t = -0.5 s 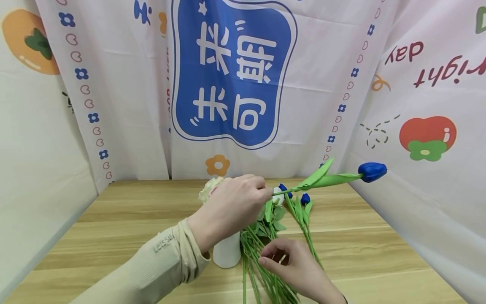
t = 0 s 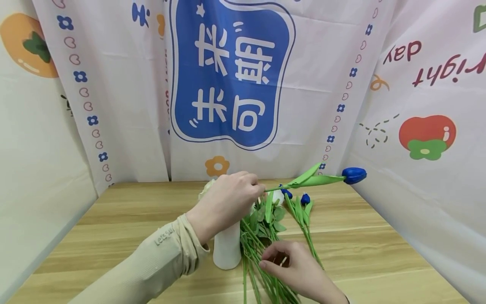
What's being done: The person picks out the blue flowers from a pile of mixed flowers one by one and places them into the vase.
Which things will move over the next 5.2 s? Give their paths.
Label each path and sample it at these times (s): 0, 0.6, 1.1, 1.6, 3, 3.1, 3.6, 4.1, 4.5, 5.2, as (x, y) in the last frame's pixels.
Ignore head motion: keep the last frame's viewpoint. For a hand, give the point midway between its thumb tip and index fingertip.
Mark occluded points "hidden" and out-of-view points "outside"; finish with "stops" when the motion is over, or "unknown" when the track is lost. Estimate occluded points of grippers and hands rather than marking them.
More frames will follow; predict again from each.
blue tulip: (302, 182) (300, 170) (298, 170) (287, 159) (215, 150) (214, 151) (215, 180) stops
left hand: (248, 193) (248, 186) (244, 189) (246, 186) (216, 190) (215, 192) (211, 198) (211, 208) (216, 211) (216, 214)
right hand: (253, 262) (254, 262) (255, 262) (255, 262) (255, 263) (255, 262) (255, 263) (255, 262) (283, 234) (304, 224)

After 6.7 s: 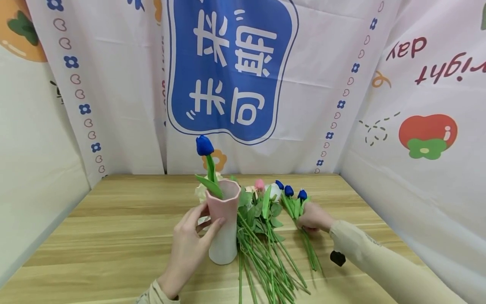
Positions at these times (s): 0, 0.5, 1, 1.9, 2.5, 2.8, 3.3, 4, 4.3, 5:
blue tulip: (296, 216) (295, 205) (291, 202) (295, 203) (290, 207) (293, 206) (293, 204) (290, 204) (292, 205) (302, 198)
left hand: (211, 210) (211, 211) (212, 211) (209, 210) (240, 228) (262, 236) (273, 237) (269, 238) (266, 235) (260, 223)
right hand: (298, 225) (293, 217) (280, 213) (280, 218) (275, 219) (276, 219) (275, 221) (274, 223) (273, 224) (262, 233)

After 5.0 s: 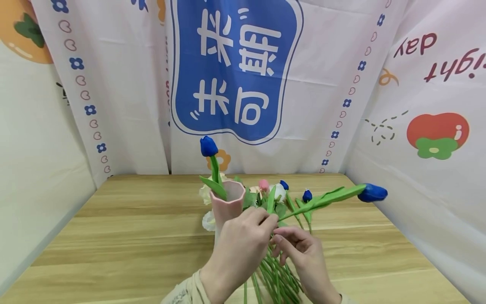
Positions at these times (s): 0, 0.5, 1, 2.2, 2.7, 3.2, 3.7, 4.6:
blue tulip: (311, 205) (318, 207) (322, 196) (299, 152) (274, 148) (246, 145) (234, 152) (229, 165)
left hand: (265, 225) (267, 210) (269, 199) (259, 175) (245, 171) (230, 172) (222, 184) (219, 190)
right hand: (267, 234) (263, 238) (260, 239) stops

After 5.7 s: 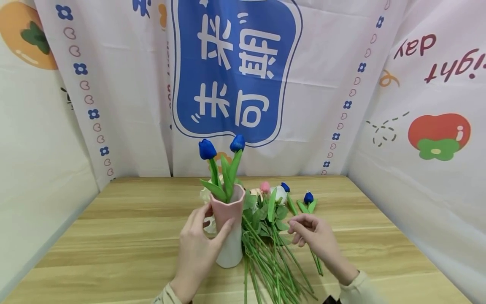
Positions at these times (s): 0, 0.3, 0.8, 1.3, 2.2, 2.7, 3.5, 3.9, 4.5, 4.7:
blue tulip: (310, 211) (310, 211) (310, 211) (310, 217) (308, 204) (297, 199) (281, 208) (272, 216) (275, 221) (274, 221)
left hand: (217, 211) (217, 212) (217, 213) (217, 213) (216, 213) (213, 212) (254, 248) (257, 253) (250, 245) (247, 242)
right hand: (282, 222) (302, 227) (308, 229) (308, 233) (301, 222) (285, 221) (266, 236) (258, 244) stops

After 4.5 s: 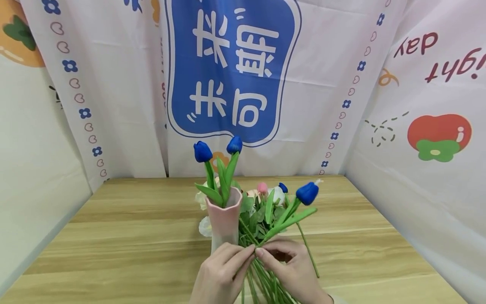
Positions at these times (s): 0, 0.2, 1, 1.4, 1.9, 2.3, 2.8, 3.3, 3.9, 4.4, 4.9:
blue tulip: (273, 231) (272, 230) (288, 208) (297, 186) (288, 171) (271, 160) (234, 158) (227, 173) (228, 192) stops
left hand: (248, 252) (244, 249) (242, 210) (257, 189) (245, 184) (244, 183) (222, 185) (215, 193) (208, 210) (210, 210) (212, 214)
right hand: (251, 250) (251, 250) (263, 245) (260, 248) (261, 249) (261, 247) (263, 245) (265, 245) (284, 228) (295, 222) (290, 230)

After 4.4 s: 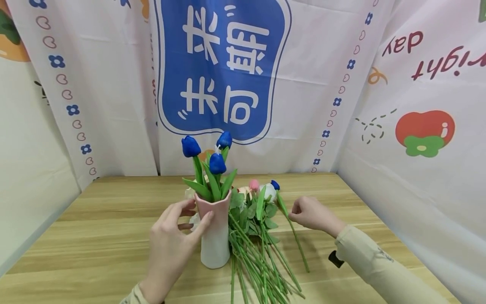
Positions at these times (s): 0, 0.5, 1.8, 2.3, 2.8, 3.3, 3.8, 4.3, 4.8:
blue tulip: (286, 209) (286, 209) (285, 204) (277, 197) (270, 200) (269, 210) (266, 215) (261, 219) (263, 217)
left hand: (198, 206) (201, 209) (201, 211) (201, 212) (201, 212) (198, 212) (228, 233) (242, 251) (236, 242)
right hand: (286, 218) (281, 226) (278, 215) (276, 217) (260, 223) (253, 231) (249, 238) (243, 243) (239, 246)

